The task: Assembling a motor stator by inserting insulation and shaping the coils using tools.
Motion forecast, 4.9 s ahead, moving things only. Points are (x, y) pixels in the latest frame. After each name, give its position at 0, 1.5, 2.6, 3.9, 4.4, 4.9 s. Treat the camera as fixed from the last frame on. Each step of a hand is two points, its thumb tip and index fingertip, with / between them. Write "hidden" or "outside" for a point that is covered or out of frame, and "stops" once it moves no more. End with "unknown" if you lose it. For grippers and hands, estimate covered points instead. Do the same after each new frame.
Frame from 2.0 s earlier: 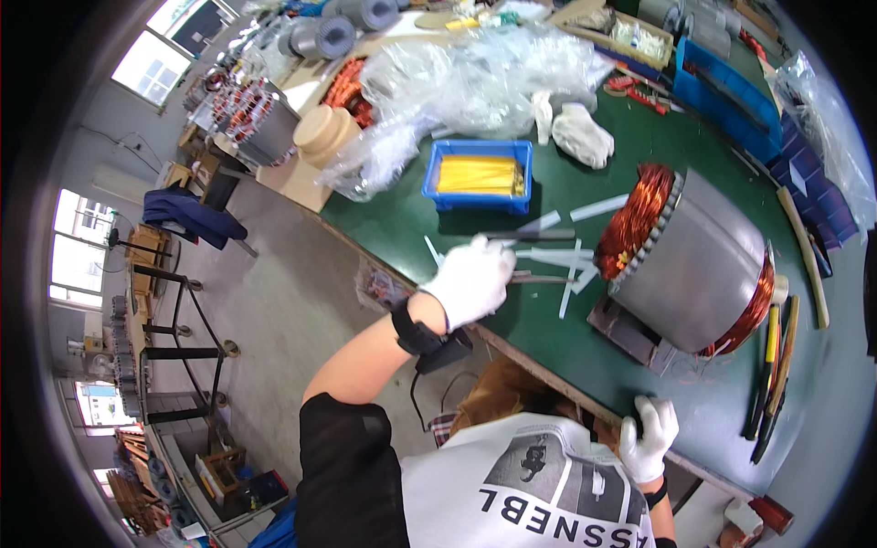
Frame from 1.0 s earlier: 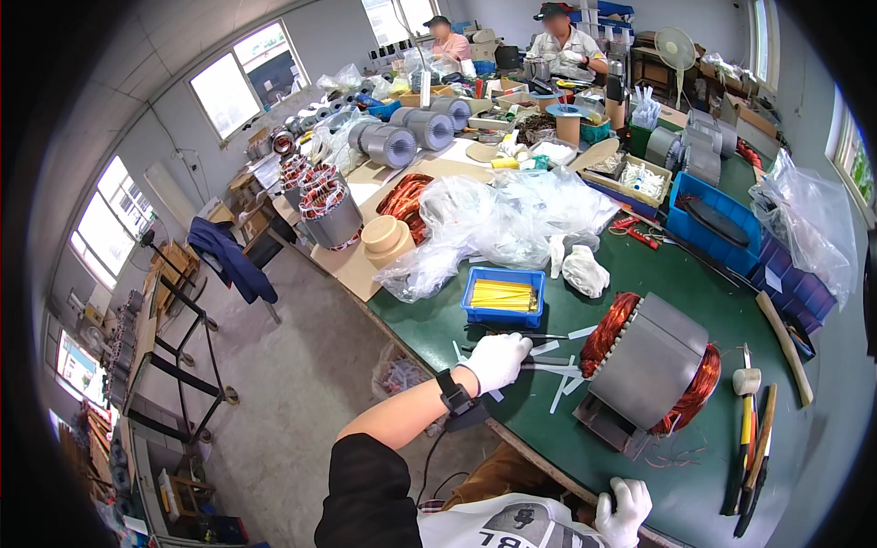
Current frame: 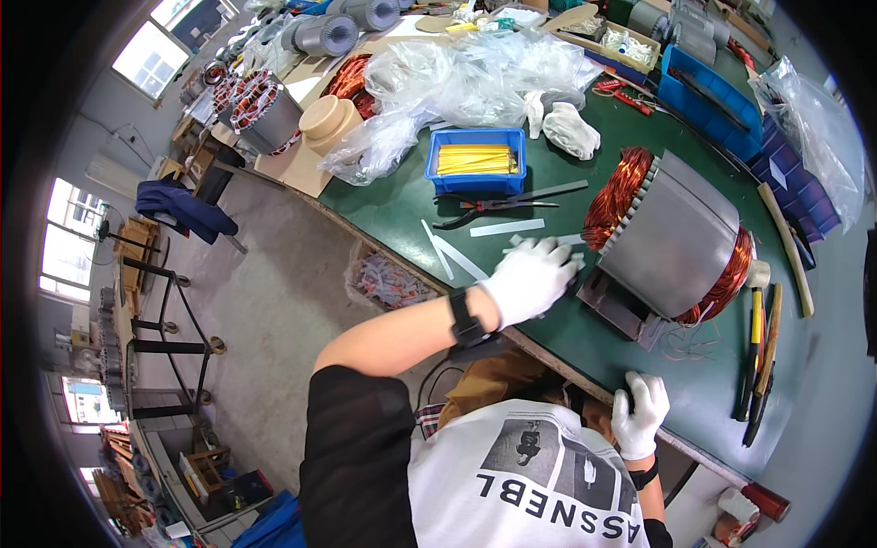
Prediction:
motor stator with copper windings: (669, 238) (669, 238) (669, 238) (677, 268) (699, 210) (711, 186)
metal roller stand: (621, 307) (621, 307) (621, 307) (618, 336) (652, 274) (672, 248)
left hand: (562, 285)/(571, 267) (613, 351)/(631, 321) (574, 350)/(593, 326) (570, 330)/(575, 302) (616, 273)/(619, 243) (635, 250)/(631, 221)
right hand: (625, 394)/(631, 377) (630, 373)/(642, 358) (622, 387)/(640, 376) (677, 344)/(731, 319) (719, 261)/(760, 243) (725, 238)/(760, 223)

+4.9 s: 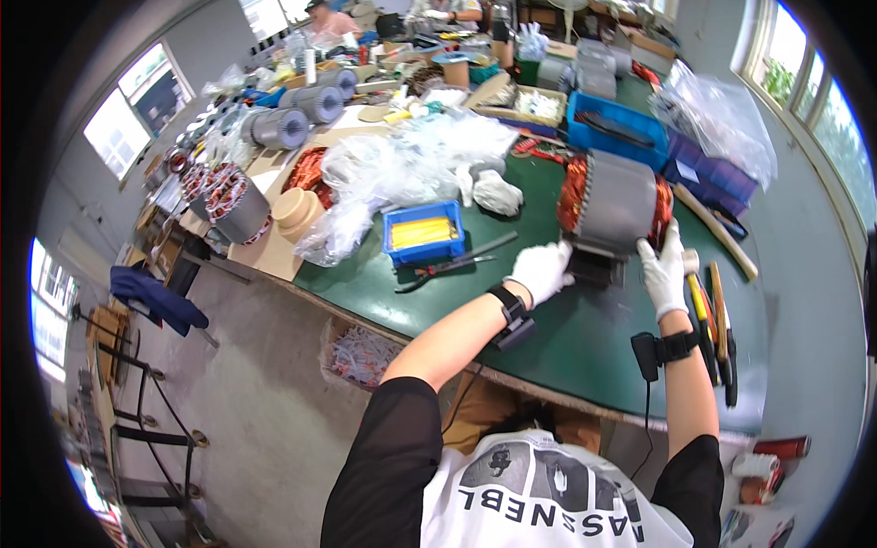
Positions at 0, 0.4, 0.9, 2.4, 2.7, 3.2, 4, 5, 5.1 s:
motor stator with copper windings: (615, 204) (610, 200) (610, 200) (610, 200) (610, 200) (610, 203) (606, 179) stops
metal roller stand: (596, 266) (590, 262) (590, 262) (590, 262) (590, 262) (592, 281) (590, 237) stops
crumpled white cloth: (497, 193) (497, 193) (497, 193) (497, 193) (497, 193) (497, 193) (497, 193) (651, 312) (647, 305)
left hand: (569, 279)/(560, 256) (501, 334)/(507, 301) (487, 358)/(498, 323) (535, 326)/(523, 319) (574, 315)/(561, 303) (580, 300)/(585, 308) (532, 240)/(524, 233) (589, 345)/(586, 325) (513, 329)/(503, 313)
right hand: (642, 243)/(671, 218) (630, 383)/(647, 355) (642, 405)/(658, 373) (642, 395)/(653, 369) (668, 221)/(668, 221) (666, 206)/(660, 206) (658, 224)/(663, 214) (644, 334)/(656, 311) (637, 335)/(661, 299)

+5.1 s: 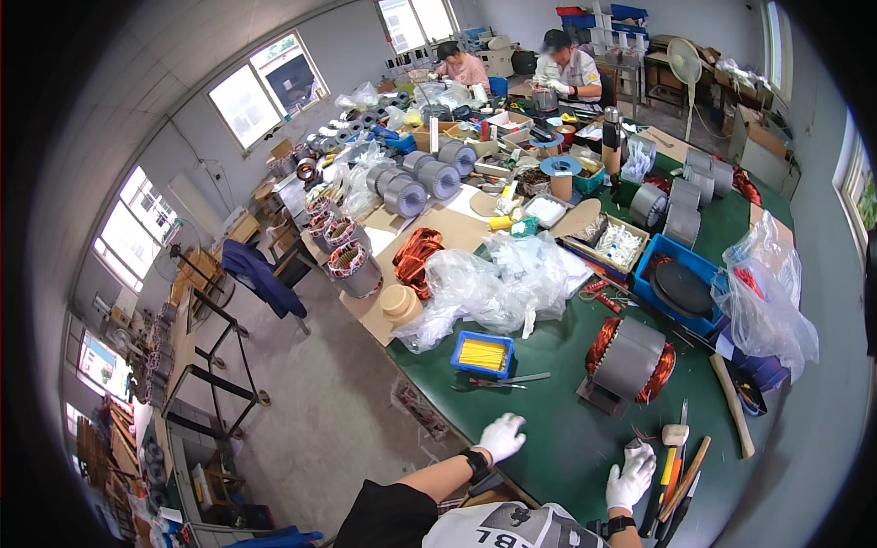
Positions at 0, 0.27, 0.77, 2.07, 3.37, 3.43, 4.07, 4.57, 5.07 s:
crumpled white cloth: (639, 452) (621, 436) (572, 421) (594, 450) (534, 404) (547, 389) (576, 422) (422, 405) (434, 379)
left hand: (523, 438)/(524, 423) (515, 415)/(516, 398) (519, 408)/(521, 389) (587, 478)/(601, 464) (528, 418)/(540, 394) (542, 405)/(553, 381) (576, 439)/(586, 424) (427, 418)/(426, 401) (436, 391)/(439, 373)
right hand: (618, 471)/(650, 452) (596, 455)/(632, 434) (549, 442)/(576, 420) (620, 488)/(619, 487) (621, 513)/(616, 514) (616, 509)/(612, 510) (612, 505)/(607, 506) (608, 497)/(604, 500) (602, 496)/(599, 499)

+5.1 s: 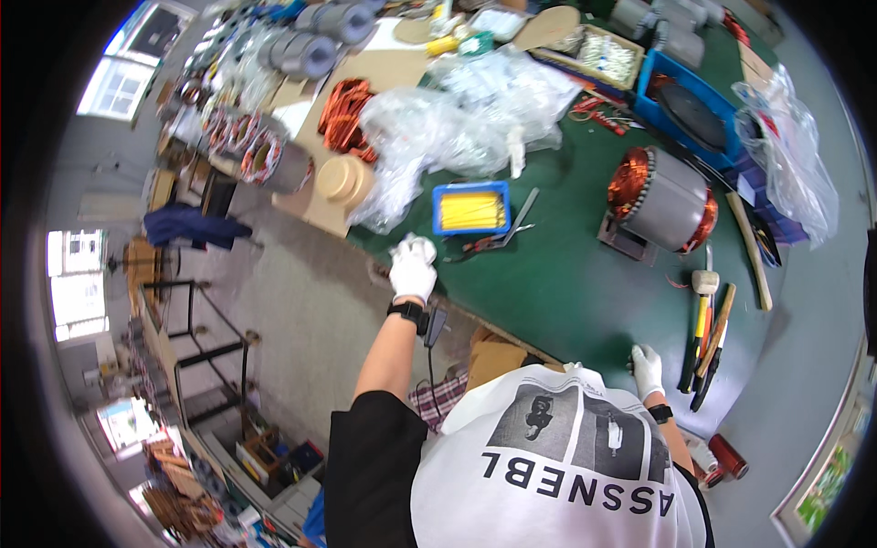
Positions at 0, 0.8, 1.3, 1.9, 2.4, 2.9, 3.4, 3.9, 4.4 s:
crumpled white cloth: (415, 251) (409, 228) (405, 210) (392, 231) stops
left hand: (423, 265)/(419, 242) (574, 146)/(576, 133) (414, 215)/(413, 209) (444, 469)/(436, 462) (450, 442)/(454, 438) (384, 393)/(391, 380) (413, 319)/(414, 305) (520, 282)/(521, 279) (526, 278)/(524, 274)
right hand: (634, 347)/(631, 349) (679, 294)/(678, 288) (655, 346)/(649, 346) (642, 365)/(641, 366) (630, 362)/(630, 363) (636, 367)/(635, 368) (737, 290)/(734, 283) (709, 150)/(699, 153) (716, 129)/(713, 133)

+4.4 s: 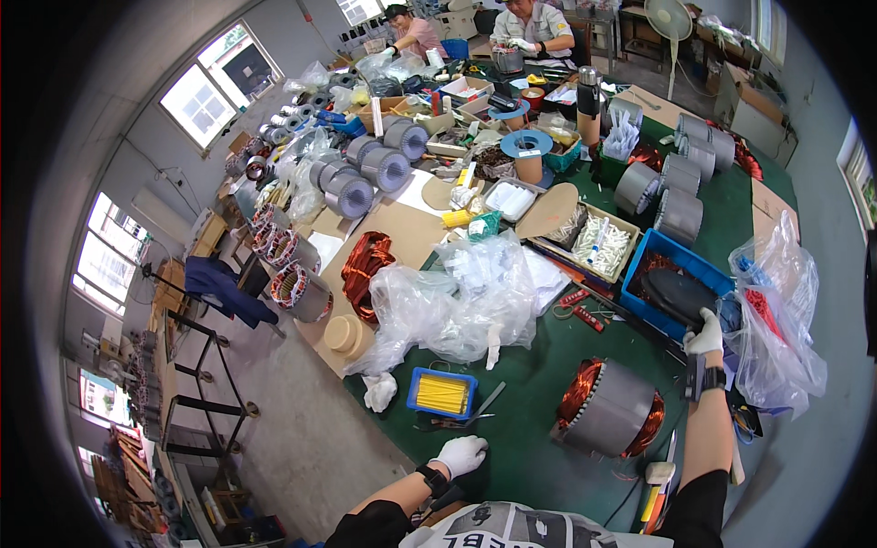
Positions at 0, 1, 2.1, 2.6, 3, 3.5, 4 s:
motor stator with copper windings: (611, 408) (611, 408) (611, 408) (613, 407) (605, 419) (523, 461) (529, 477)
black round turntable disc: (681, 297) (497, 472) (535, 479) (533, 481) (533, 481) (533, 481) hidden
left hand: (482, 453)/(484, 449) (484, 449)/(482, 430) (505, 474)/(503, 440) (580, 395)/(576, 380) (581, 400)/(580, 401) (516, 464)/(511, 450) (523, 522)/(534, 494)
right hand: (703, 308)/(700, 312) (538, 473)/(558, 461) (564, 488)/(588, 476) (653, 413)/(650, 404) (647, 419)/(639, 413) (570, 470)/(551, 458) (587, 468)/(591, 460)

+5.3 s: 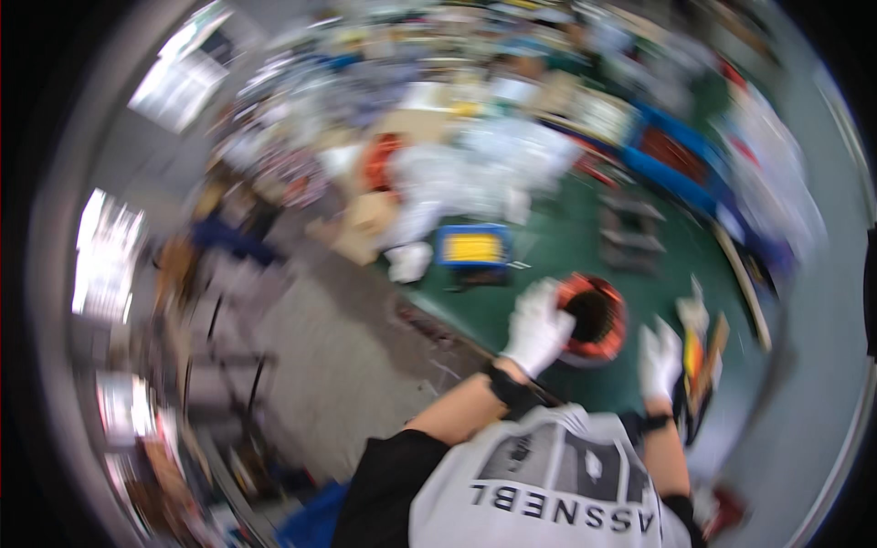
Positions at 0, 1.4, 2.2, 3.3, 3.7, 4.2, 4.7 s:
motor stator with copper windings: (585, 319) (594, 308) (595, 319) (594, 325) (605, 320) (601, 322) (600, 325)
white mallet with yellow handle: (692, 345) (660, 341) (672, 346) (696, 328) (642, 295) (647, 270) (586, 307)
left hand: (564, 313)/(557, 290) (586, 325)/(535, 301) (579, 329)/(549, 288) (579, 331)/(549, 294) (588, 330)/(558, 292) (585, 328)/(551, 295) (544, 330)/(544, 308)
right hand: (647, 336)/(659, 320) (669, 365)/(671, 356) (664, 354)/(672, 357) (684, 351)/(690, 355) (649, 318)/(663, 321) (645, 291)/(648, 294) (606, 328)/(624, 326)

